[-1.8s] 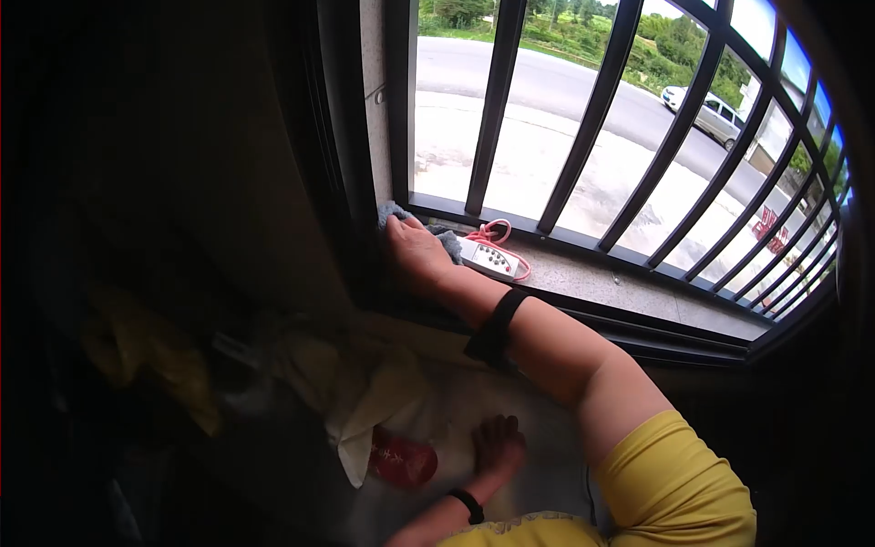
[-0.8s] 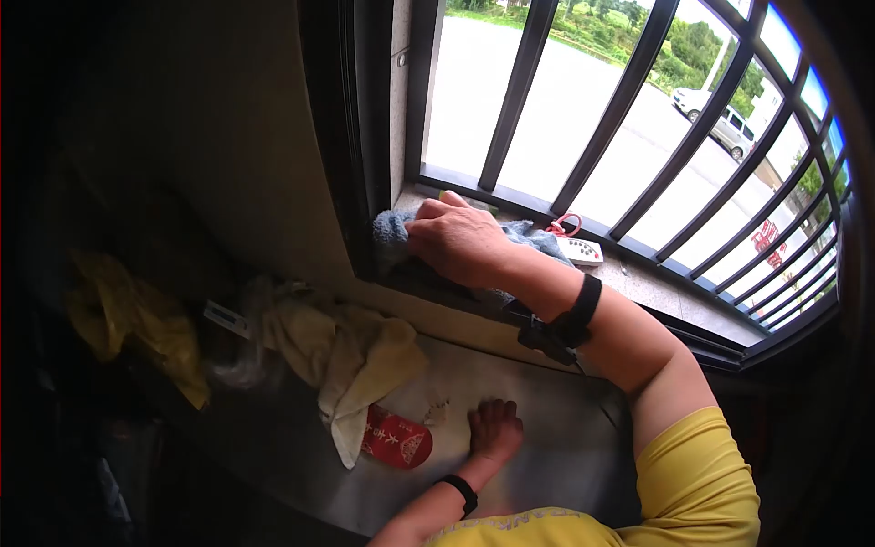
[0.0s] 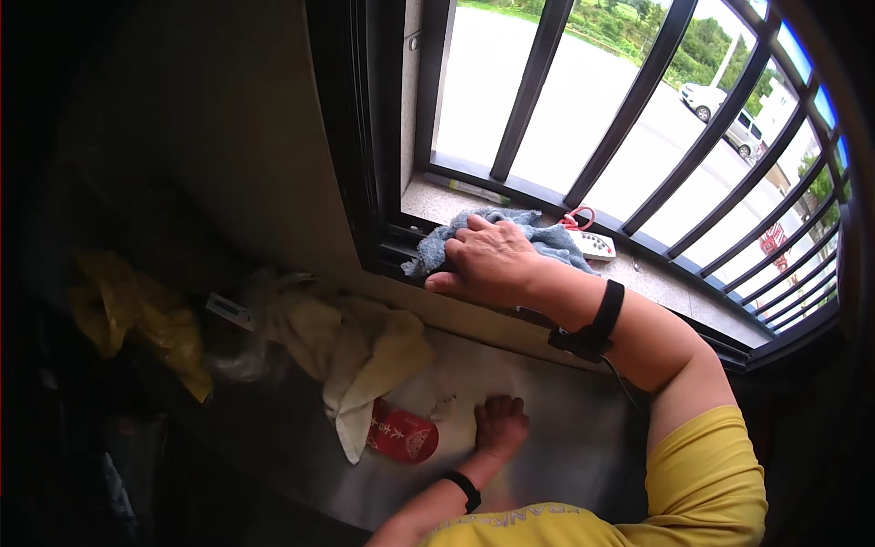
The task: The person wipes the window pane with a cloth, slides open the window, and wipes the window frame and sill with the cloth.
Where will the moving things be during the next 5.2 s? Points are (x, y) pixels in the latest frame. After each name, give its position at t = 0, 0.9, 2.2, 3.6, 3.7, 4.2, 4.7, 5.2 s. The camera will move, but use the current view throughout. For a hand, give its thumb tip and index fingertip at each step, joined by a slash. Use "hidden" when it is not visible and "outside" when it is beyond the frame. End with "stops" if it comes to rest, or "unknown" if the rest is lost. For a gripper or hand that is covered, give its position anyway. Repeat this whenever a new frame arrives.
blue-grey cloth: (503, 237) (508, 237) (508, 239) (505, 239) (505, 239) (537, 245) (526, 243) (548, 275)
right hand: (427, 284)/(462, 261) (433, 256)/(422, 251) (407, 285)/(388, 258) (410, 277)/(383, 255) (412, 273)/(383, 254) (516, 298)/(510, 294) (406, 275)/(399, 261) (502, 239)/(506, 243)

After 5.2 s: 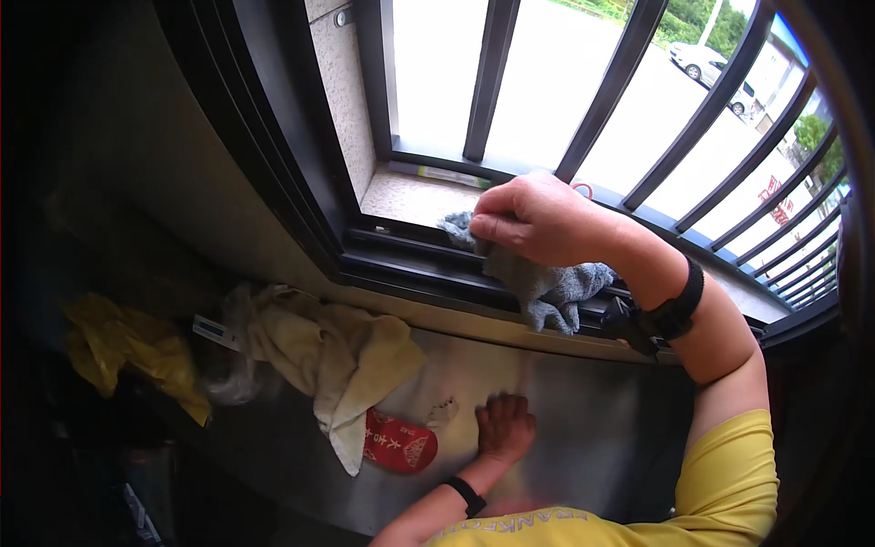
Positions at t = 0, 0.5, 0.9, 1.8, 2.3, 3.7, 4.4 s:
blue-grey cloth: (536, 276) (494, 223) (480, 220) (468, 231) (468, 233) (561, 294) (554, 246)
right hand: (475, 237)/(483, 240) (364, 242)/(378, 220) (378, 236)/(365, 231) (384, 241)/(367, 227) (367, 242)/(362, 224) (527, 268)/(496, 250) (475, 259)/(443, 241)

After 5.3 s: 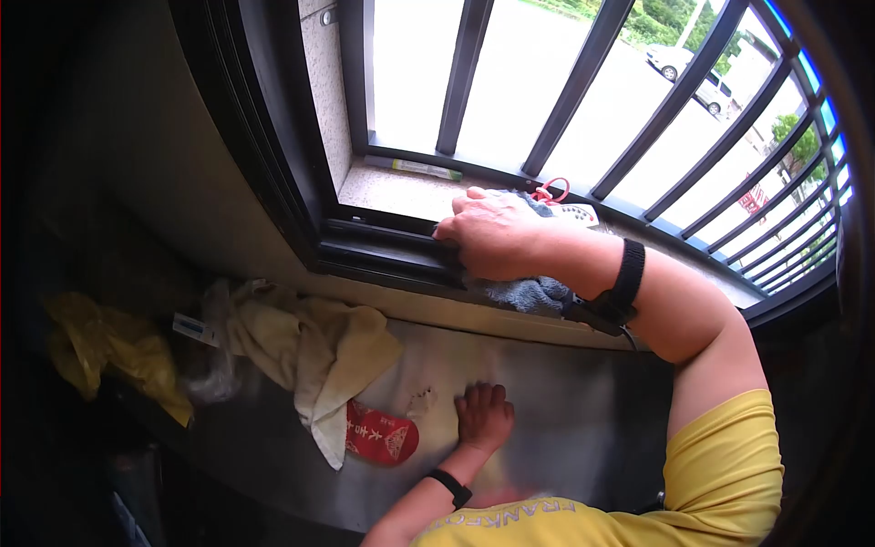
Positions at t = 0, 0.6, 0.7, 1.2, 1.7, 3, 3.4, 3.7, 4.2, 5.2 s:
blue-grey cloth: (522, 267) (612, 272) (630, 273) (692, 280) (729, 285) (498, 240) (486, 241) (502, 234) (599, 263) (625, 282)
white remote control with red cord: (574, 215) (601, 223) (635, 239) (680, 257) (698, 263) (713, 273) stops
right hand: (471, 253)/(443, 239) (622, 284)/(600, 275) (643, 287)/(619, 280) (701, 304)/(683, 300) (741, 274)/(737, 265) (331, 257)/(336, 246) (336, 312)/(340, 261) (450, 320)/(438, 279) (645, 338)/(647, 318) (714, 427)/(710, 419)

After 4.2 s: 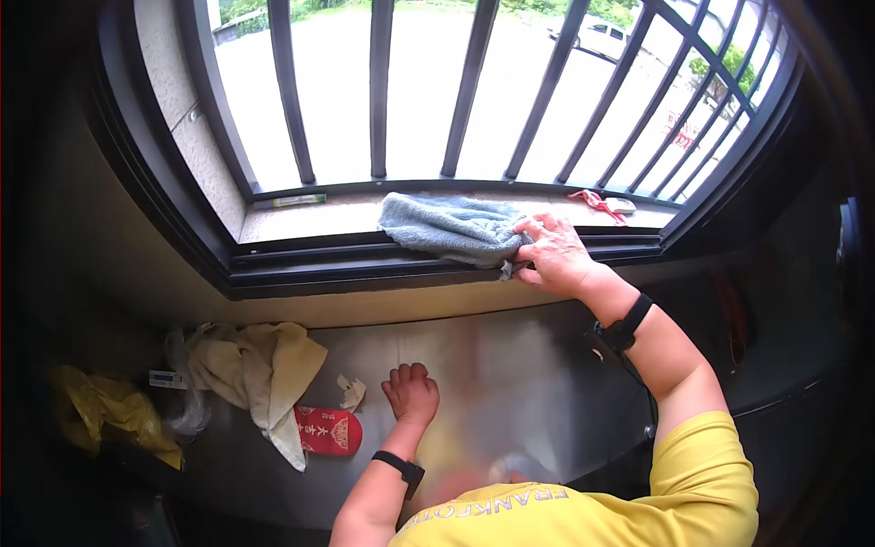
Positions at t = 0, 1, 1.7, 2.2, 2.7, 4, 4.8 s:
blue-grey cloth: (454, 228) (486, 237) stops
left hand: (424, 381)/(422, 376) (266, 369)/(175, 223) (545, 207)/(533, 206) (525, 544)/outside (496, 532)/(487, 535) outside unknown
right hand: (518, 279)/(516, 261) (673, 348)/(667, 342) (666, 364)/(661, 366) (645, 494)/(639, 492) (634, 498)/(628, 495) (632, 514)/(622, 514) (785, 397)/(784, 394)

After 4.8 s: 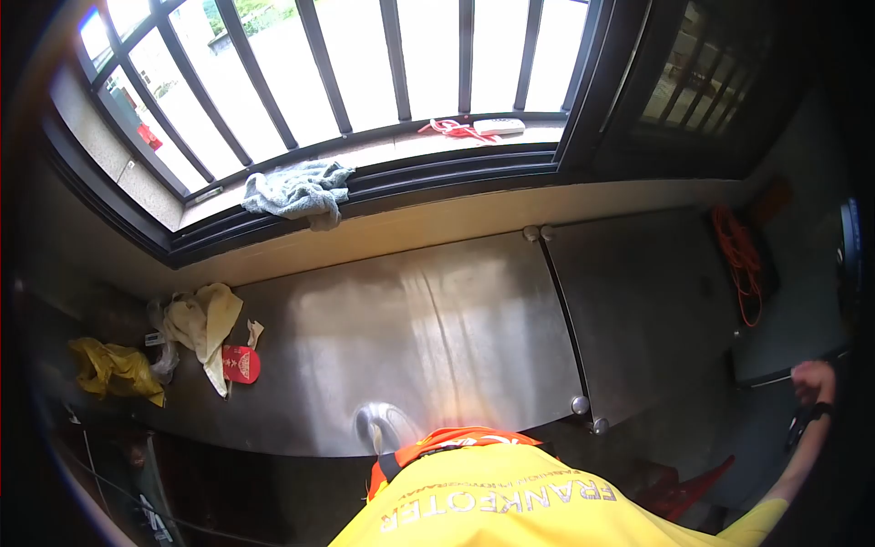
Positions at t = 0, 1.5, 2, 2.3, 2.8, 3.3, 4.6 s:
blue-grey cloth: (298, 191) (363, 153) (353, 150) (340, 155) (328, 153) (328, 153) (377, 145)
white remote control with red cord: (496, 127) (496, 127) (489, 128) (482, 133) (470, 133) (327, 115) (204, 204)
right hand: (794, 380)/(794, 374) (586, 85)/(599, 76) (485, 138)/(501, 119) (493, 137)/(494, 125) (473, 125)/(474, 119) (496, 118)/(499, 122) (571, 252)/(573, 255)

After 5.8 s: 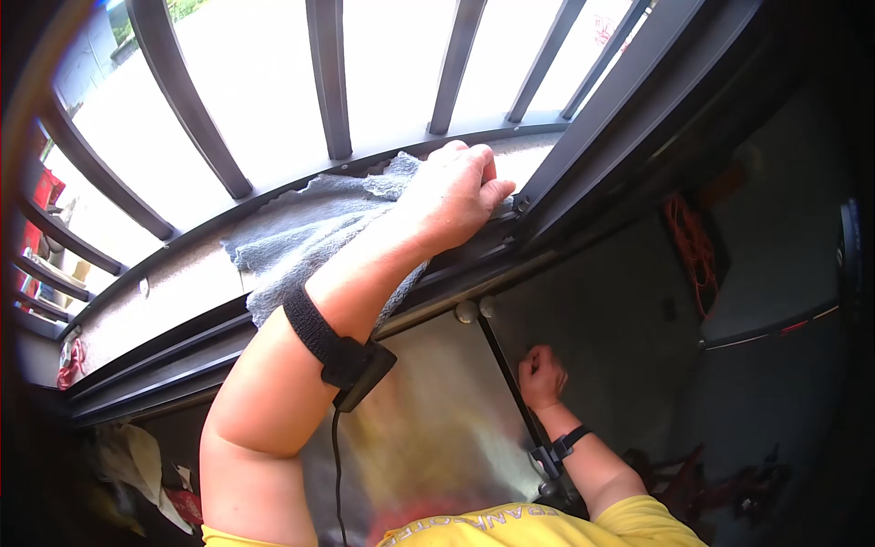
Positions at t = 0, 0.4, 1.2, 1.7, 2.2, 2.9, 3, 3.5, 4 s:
blue-grey cloth: (335, 235) (348, 235) (360, 233) (353, 235) (348, 237) (345, 238) (342, 241) (327, 249) (235, 269)
left hand: (497, 189)/(488, 174) (492, 166)/(483, 172) (493, 202)/(495, 195) (485, 229)/(492, 212) (491, 212)/(498, 196) (482, 226)/(503, 214) (484, 225)/(500, 214) (410, 253)/(436, 232) (240, 334)/(261, 305)

